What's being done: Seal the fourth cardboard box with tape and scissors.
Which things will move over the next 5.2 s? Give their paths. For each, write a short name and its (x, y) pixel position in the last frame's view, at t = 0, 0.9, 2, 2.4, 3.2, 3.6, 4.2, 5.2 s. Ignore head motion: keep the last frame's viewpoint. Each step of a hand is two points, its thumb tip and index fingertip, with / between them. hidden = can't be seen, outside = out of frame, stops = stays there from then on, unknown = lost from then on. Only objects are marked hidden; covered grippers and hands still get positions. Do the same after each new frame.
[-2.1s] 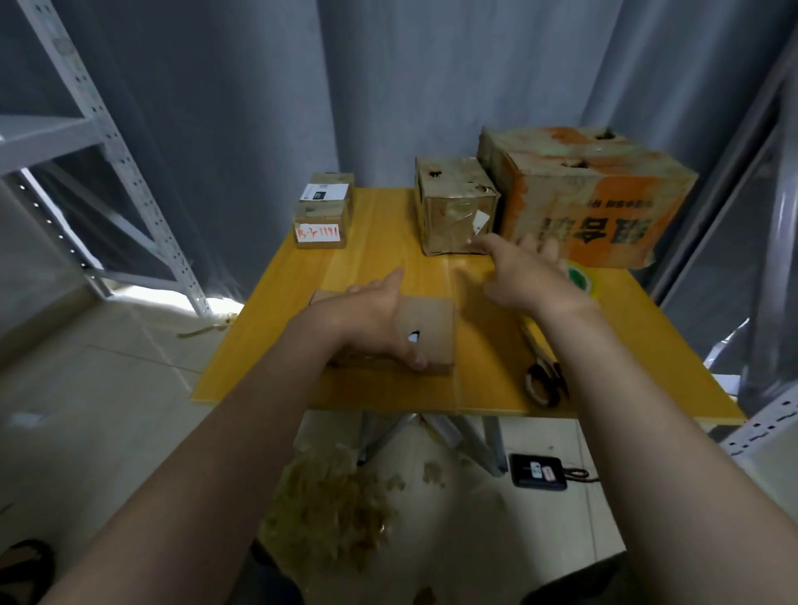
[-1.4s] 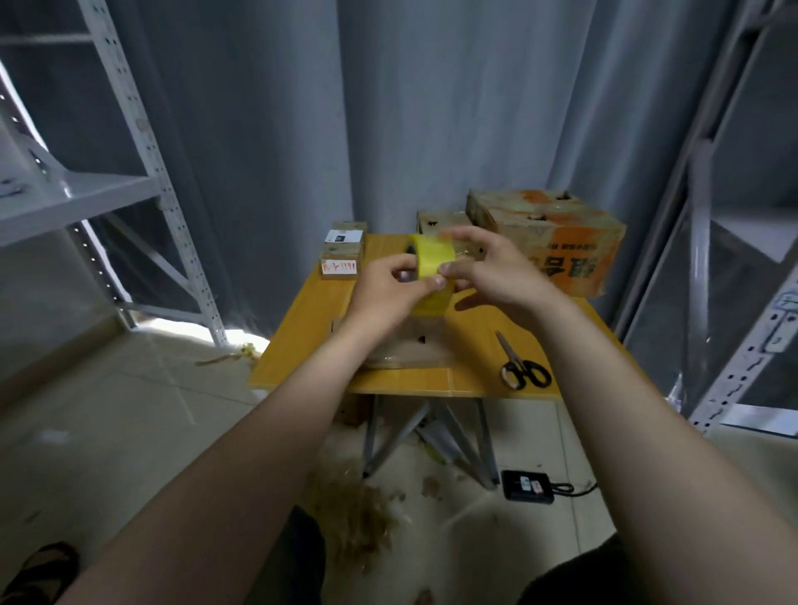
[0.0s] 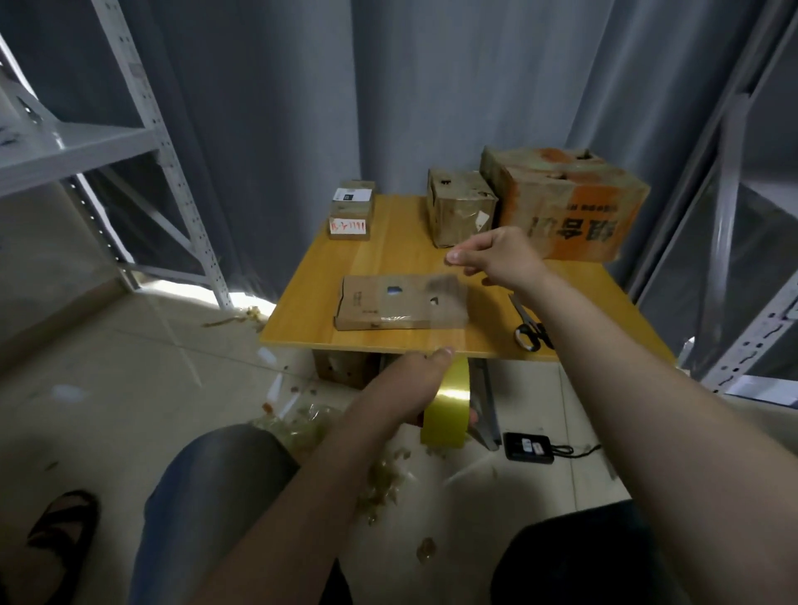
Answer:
yellow packing tape roll: (446, 402) (448, 396) (430, 404) (432, 403) (427, 403) (420, 427) stops
black-handled scissors: (527, 327) (527, 327) (527, 327) (527, 327) (527, 327) (527, 327) (527, 331) (504, 366)
left hand: (452, 343)/(439, 370) (447, 345)/(447, 363) (428, 355)/(431, 379) (429, 357)/(431, 378) (426, 347)/(428, 371) (425, 371)/(427, 380) (428, 365)/(431, 369) (432, 368)/(432, 371)
right hand: (448, 253)/(448, 257) (424, 286)/(426, 292) (421, 284)/(425, 289) (433, 273)/(447, 252) (393, 297)/(412, 273) (393, 295)/(411, 273) (536, 313)/(537, 319) (514, 385)/(527, 392)

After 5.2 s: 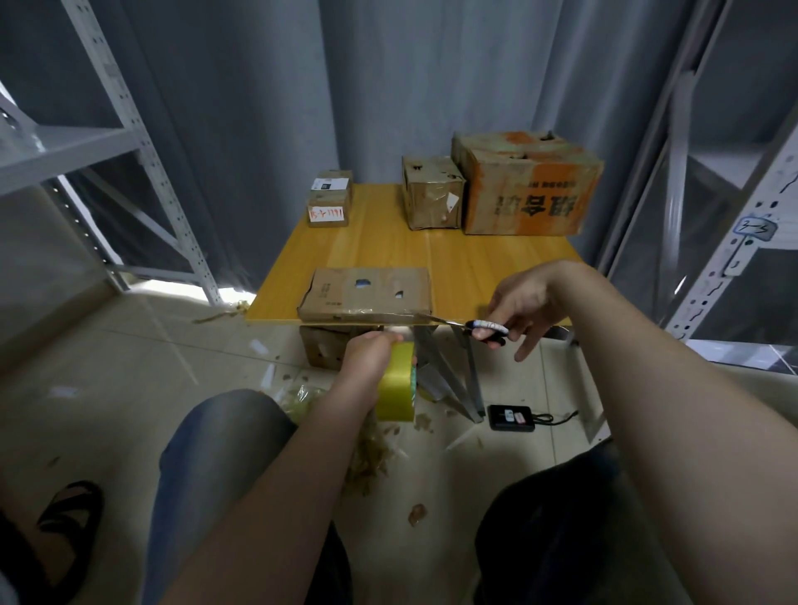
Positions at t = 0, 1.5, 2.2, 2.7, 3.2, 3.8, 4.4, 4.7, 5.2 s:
yellow packing tape roll: (397, 382) (396, 386) (407, 407) (404, 405) (395, 413) (400, 416) (391, 404) (381, 383) (387, 362)
black-handled scissors: (466, 327) (441, 337) (430, 293) (468, 289) stops
left hand: (403, 332)/(403, 336) (402, 340)/(399, 344) (431, 358)/(417, 364) (420, 361)/(411, 367) (420, 369)/(410, 377) (426, 374)/(420, 378) (404, 358)/(409, 359) (378, 340)/(386, 334) (386, 325)/(374, 312)
right hand: (476, 343)/(488, 348) (451, 353)/(462, 349) (444, 306)/(453, 306) (475, 289)/(495, 291) (345, 318)/(364, 281) (375, 320)/(361, 275) (364, 315)/(371, 281) (359, 293)/(367, 299) (387, 311)/(393, 313)

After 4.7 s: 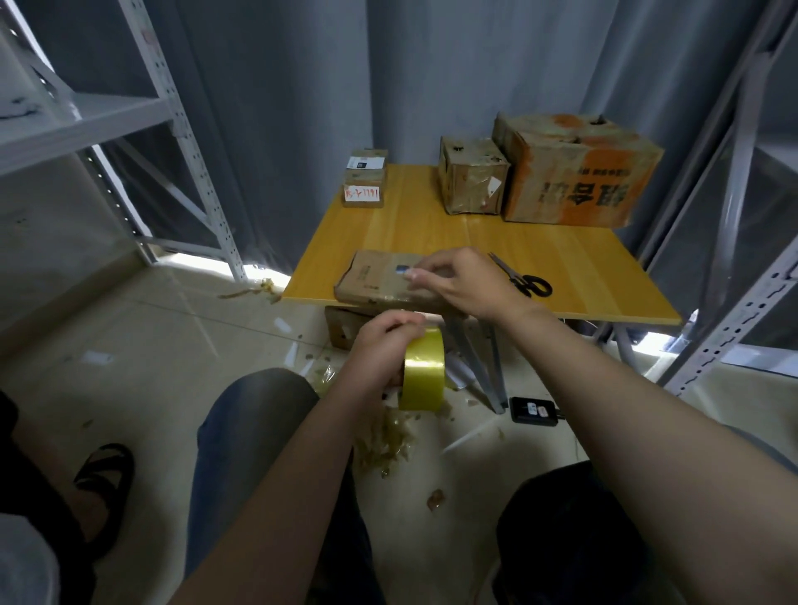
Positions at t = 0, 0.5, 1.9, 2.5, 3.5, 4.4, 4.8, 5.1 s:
flat brown cardboard box: (397, 278) (397, 278) (397, 278) (397, 278) (397, 278) (397, 278) (397, 278) (415, 283)
yellow packing tape roll: (423, 369) (430, 348) (423, 393) (429, 384) (432, 373) (443, 364) (447, 372) (456, 370)
left hand: (421, 325)/(429, 320) (433, 311)/(419, 297) (435, 336)/(437, 350) (438, 326)/(442, 341) (437, 314)/(436, 330) (443, 332)/(439, 322) (447, 332)/(444, 328) (421, 328)/(414, 285)
right hand: (405, 276)/(410, 282) (431, 296)/(438, 299) (447, 227)/(454, 236) (454, 217)/(462, 230) (444, 247)/(451, 255) (461, 217)/(474, 247) (437, 330)/(461, 357) (436, 335)/(451, 346)

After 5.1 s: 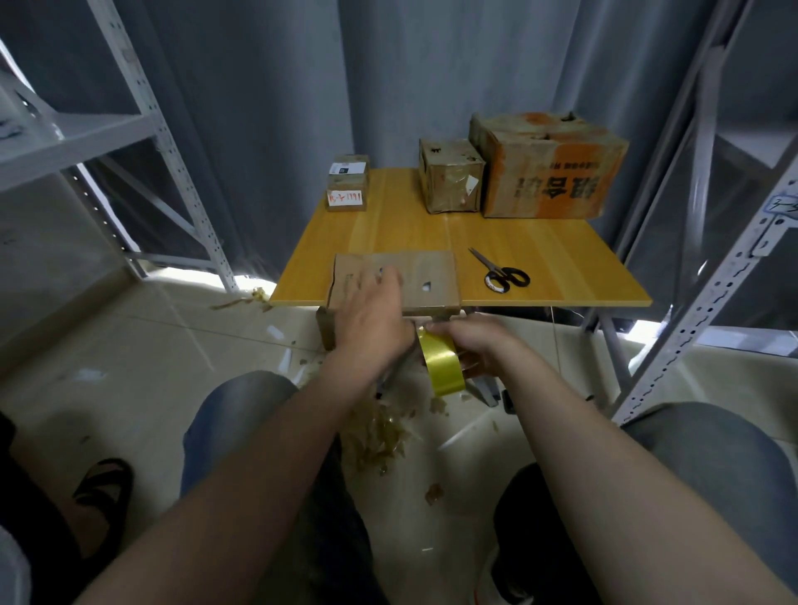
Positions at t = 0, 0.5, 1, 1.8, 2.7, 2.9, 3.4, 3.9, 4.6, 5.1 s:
flat brown cardboard box: (397, 279) (399, 278) (392, 255) (385, 248) (384, 244) (384, 242) (385, 245) (375, 266) (379, 277) (383, 281)
yellow packing tape roll: (441, 362) (431, 347) (433, 269) (420, 244) (418, 240) (416, 233) (419, 255) (413, 272) (422, 322) (425, 343)
left hand: (405, 322)/(395, 282) (388, 296)/(399, 268) (395, 236)/(397, 220) (399, 273)/(394, 198) (398, 274)/(389, 199) (396, 275)/(389, 210) (395, 277)/(388, 214) (390, 303)/(377, 247) (398, 307)/(381, 256) (395, 306)/(381, 259)
right hand: (420, 328)/(436, 339) (421, 310)/(431, 323) (434, 240)/(426, 252) (422, 202)/(408, 236) (413, 212)/(405, 234) (417, 217)/(407, 232) (415, 219)/(411, 242) (413, 259)/(405, 266) (423, 278)/(415, 304) (425, 302)/(418, 323)

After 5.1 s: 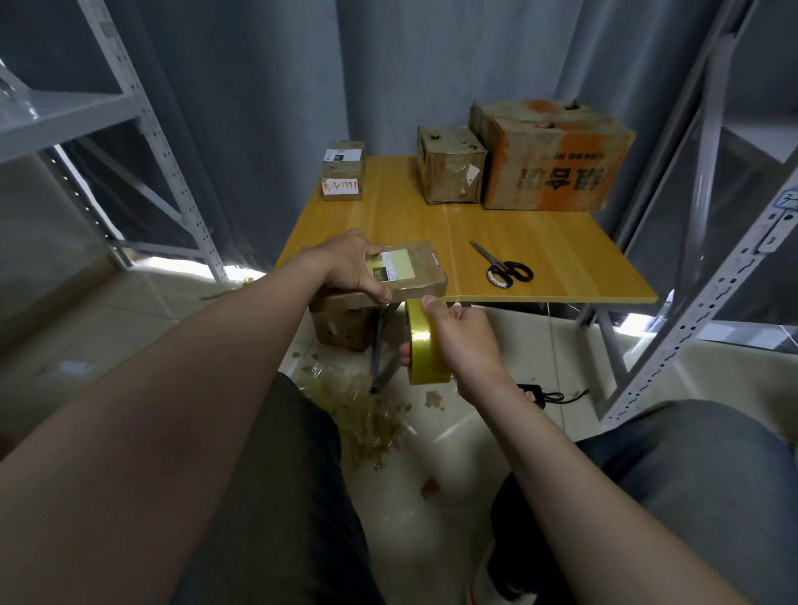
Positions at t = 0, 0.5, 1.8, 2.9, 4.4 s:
flat brown cardboard box: (380, 274) (379, 268) (374, 232) (378, 246) (384, 272)
yellow packing tape roll: (426, 341) (429, 319) (416, 257) (418, 275) (423, 340)
left hand: (394, 301)/(379, 251) (395, 268)/(392, 253) (378, 201)/(387, 189) (387, 285)/(381, 213) (389, 298)/(381, 243)
right hand: (427, 298)/(419, 319) (433, 286)/(424, 306) (417, 223)/(412, 248) (408, 224)/(404, 257) (416, 300)/(415, 320)

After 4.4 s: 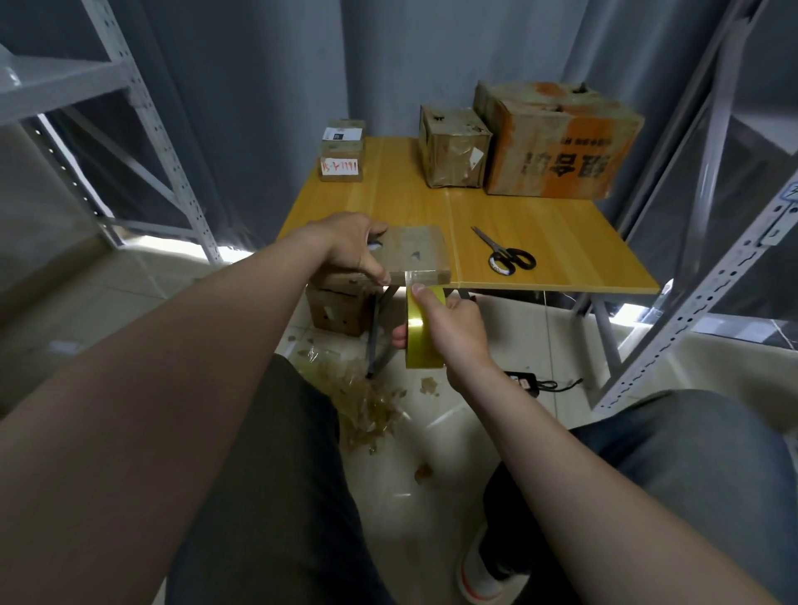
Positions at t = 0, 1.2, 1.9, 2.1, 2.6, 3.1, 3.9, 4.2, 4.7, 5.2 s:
yellow packing tape roll: (424, 326) (412, 359) (417, 364) (415, 365) (414, 366) (407, 366) (411, 370) (409, 368) (411, 375) (417, 379)
black-handled scissors: (504, 253) (504, 253) (495, 247) (497, 248) (478, 242) (492, 316) (457, 301) (457, 298) (458, 317) (486, 295)
left hand: (389, 283)/(382, 227) (407, 303)/(402, 314) (422, 318)/(421, 319) (423, 319)/(422, 315) (426, 320)/(423, 322) (420, 316)/(422, 328) (422, 317)/(422, 327) (419, 317)/(422, 327) (418, 325)/(421, 336) (429, 333)/(427, 341)
right hand: (418, 285)/(416, 306) (416, 326)/(417, 336) (500, 253)/(511, 256) (501, 255)/(519, 256) (475, 240)/(483, 249) (501, 341)/(498, 328) (463, 319)/(467, 312) (462, 317)/(469, 312) (465, 336)/(473, 329) (498, 314)/(496, 302)

